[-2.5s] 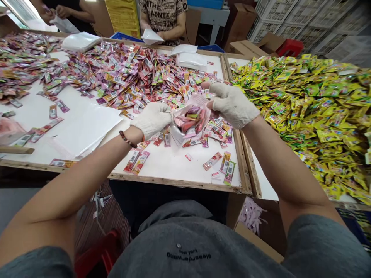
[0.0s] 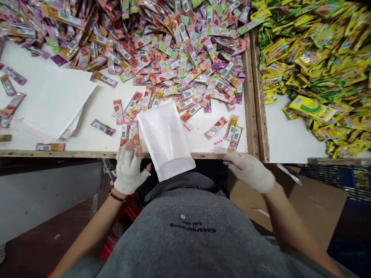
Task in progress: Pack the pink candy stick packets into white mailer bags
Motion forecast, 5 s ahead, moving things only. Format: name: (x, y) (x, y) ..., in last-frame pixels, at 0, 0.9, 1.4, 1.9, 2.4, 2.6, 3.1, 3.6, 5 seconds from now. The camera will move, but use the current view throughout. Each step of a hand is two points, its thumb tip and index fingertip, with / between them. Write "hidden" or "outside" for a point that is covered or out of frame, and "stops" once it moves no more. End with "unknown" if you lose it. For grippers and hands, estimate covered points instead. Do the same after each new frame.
white bubble mailer bag: (166, 141) (164, 136) (88, 103) outside hidden hidden hidden hidden hidden
bunch of pink and green candy packets: hidden hidden hidden hidden (179, 125) (193, 122) (160, 123) (156, 114) (141, 97)
bunch of pink candy packets: hidden hidden hidden hidden (213, 114) (204, 111) (216, 116) (208, 117) (176, 126)
left hand: (150, 163)/(143, 148) (154, 155)/(147, 158) unknown
right hand: (226, 161)/(221, 162) (184, 144)/(184, 138) (172, 131)/(167, 120) (184, 110)/(186, 97) (214, 108)/(211, 109) (205, 111)/(207, 112) (218, 117)/(218, 115) (206, 121)/(210, 116) (181, 130)/(182, 125)

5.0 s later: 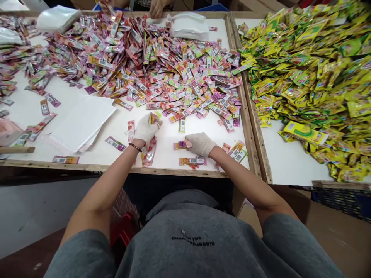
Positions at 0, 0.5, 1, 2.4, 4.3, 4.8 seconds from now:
bunch of pink and green candy packets: (155, 119) (158, 144) hidden (188, 129) (186, 118) (182, 108)
bunch of pink candy packets: (183, 144) (184, 143) (200, 153) (222, 125) (206, 115) (223, 111)
left hand: (162, 127)/(156, 123) (159, 150)/(155, 147) unknown
right hand: (188, 148)/(188, 144) (187, 146)/(188, 143) (205, 154)/(204, 152) (225, 130)/(225, 129) (209, 119)/(207, 116) (217, 119)/(217, 110)

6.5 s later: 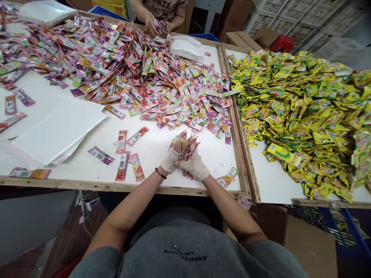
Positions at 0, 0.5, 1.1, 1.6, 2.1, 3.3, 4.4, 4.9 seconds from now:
white bubble mailer bag: (61, 131) (57, 139) (86, 125) (160, 149) (161, 146) (155, 140) (156, 139) (151, 149)
bunch of pink candy packets: (188, 150) (192, 161) (188, 160) (193, 166) (183, 165) (187, 167) (189, 168) (186, 163)
left hand: (187, 139)/(188, 137) (98, 142)/(103, 134) (107, 147)/(110, 139) (179, 156)/(182, 150) (177, 155)/(182, 154) (183, 157)/(183, 157) (186, 157)/(186, 160) (180, 153)/(179, 158)
right hand: (174, 160)/(181, 141) (185, 162)/(185, 155) (181, 163)/(183, 155) (192, 178)/(191, 167) (186, 172)/(184, 158) (183, 167)/(186, 163) (190, 163)/(186, 163) (187, 150)/(187, 147)

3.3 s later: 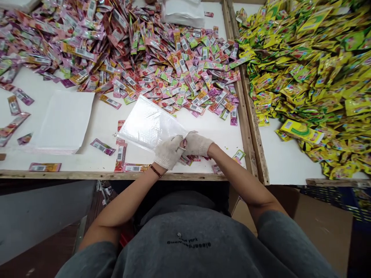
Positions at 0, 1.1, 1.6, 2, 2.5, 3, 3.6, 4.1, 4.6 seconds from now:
white bubble mailer bag: (151, 128) (150, 127) (146, 138) (185, 133) (186, 90) (189, 152) (184, 151) (189, 159) (188, 158)
bunch of pink candy packets: (187, 153) (188, 154) (185, 149) (193, 126) (184, 94) hidden hidden hidden hidden
left hand: (182, 143)/(182, 143) (184, 143)/(185, 147) (177, 140)/(176, 144) (177, 118)/(169, 126) (153, 85)/(153, 96) (183, 165)/(176, 161) (179, 183)/(176, 188) (183, 182)/(178, 190) (166, 185)/(162, 173)
right hand: (183, 153)/(186, 149) (189, 149)/(185, 149) (185, 136)/(185, 133) unknown

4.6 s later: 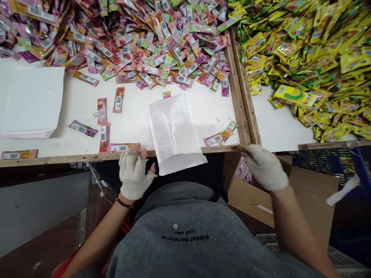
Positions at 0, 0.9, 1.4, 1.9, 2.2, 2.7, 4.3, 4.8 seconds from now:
bunch of pink and green candy packets: hidden hidden hidden hidden hidden (176, 121) (180, 116) (166, 114)
bunch of pink and purple candy packets: hidden hidden hidden hidden hidden (201, 113) (193, 122) (176, 109)
left hand: (154, 164)/(148, 151) (159, 144)/(154, 144) unknown

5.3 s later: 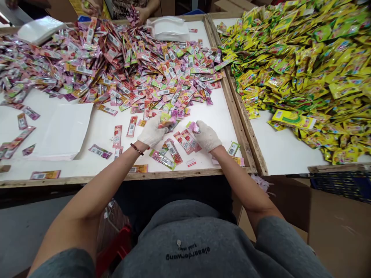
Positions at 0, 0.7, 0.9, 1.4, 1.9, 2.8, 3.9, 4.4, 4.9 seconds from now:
bunch of pink and green candy packets: (166, 122) (166, 141) (167, 169) (156, 152) (147, 154) (153, 145) (168, 130) (174, 139) (172, 135)
bunch of pink and purple candy packets: (193, 127) (191, 135) (176, 141) (175, 144) (182, 140) (169, 143) (179, 128) (187, 136) (184, 100)
left hand: (165, 129)/(169, 123) (162, 148)/(167, 139) (158, 167)/(165, 162) (154, 157)/(156, 145) (147, 160)/(147, 149) (145, 141)/(150, 140) (162, 127)/(164, 126) (166, 133)/(168, 134) (169, 137)/(166, 131)
right hand: (193, 132)/(193, 128) (192, 140)/(191, 137) (175, 145)/(171, 141) (179, 145)/(177, 143) (186, 144)/(181, 141) (171, 144)/(169, 141) (181, 132)/(183, 130) (189, 136)/(188, 133) (188, 104)/(184, 96)

